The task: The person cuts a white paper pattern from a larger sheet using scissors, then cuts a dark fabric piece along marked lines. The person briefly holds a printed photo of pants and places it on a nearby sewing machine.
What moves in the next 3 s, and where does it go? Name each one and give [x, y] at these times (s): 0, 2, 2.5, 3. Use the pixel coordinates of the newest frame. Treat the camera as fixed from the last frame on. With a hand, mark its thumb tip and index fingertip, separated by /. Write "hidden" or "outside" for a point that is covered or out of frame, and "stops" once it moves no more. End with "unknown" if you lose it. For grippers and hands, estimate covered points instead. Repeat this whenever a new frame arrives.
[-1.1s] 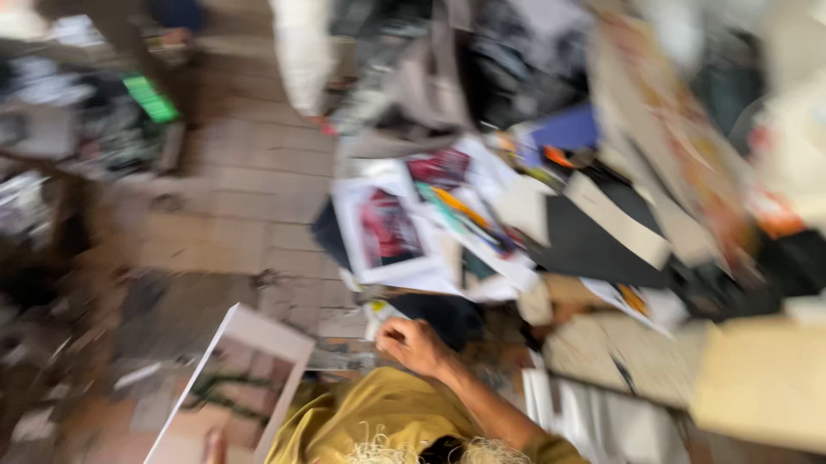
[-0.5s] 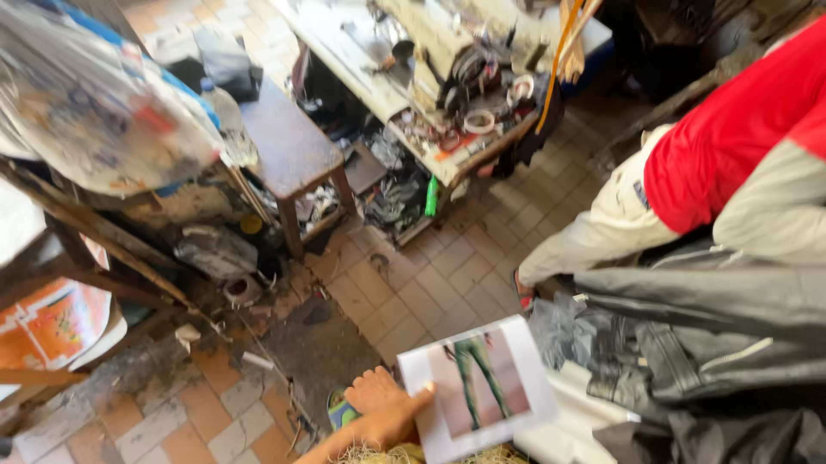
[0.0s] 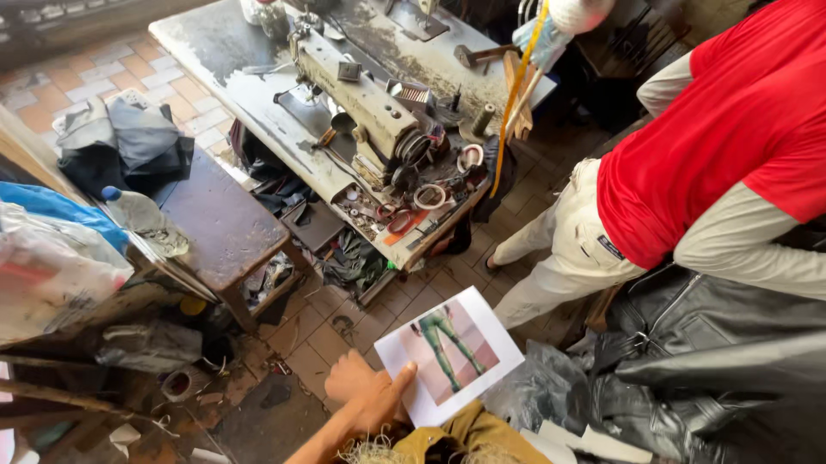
printed photo of green pants: [449, 354] [221, 305] [176, 256] [65, 135]
left hand: [413, 370]/[399, 399] [219, 317]/[207, 323] [173, 278]/[101, 273] [84, 160]/[54, 144]

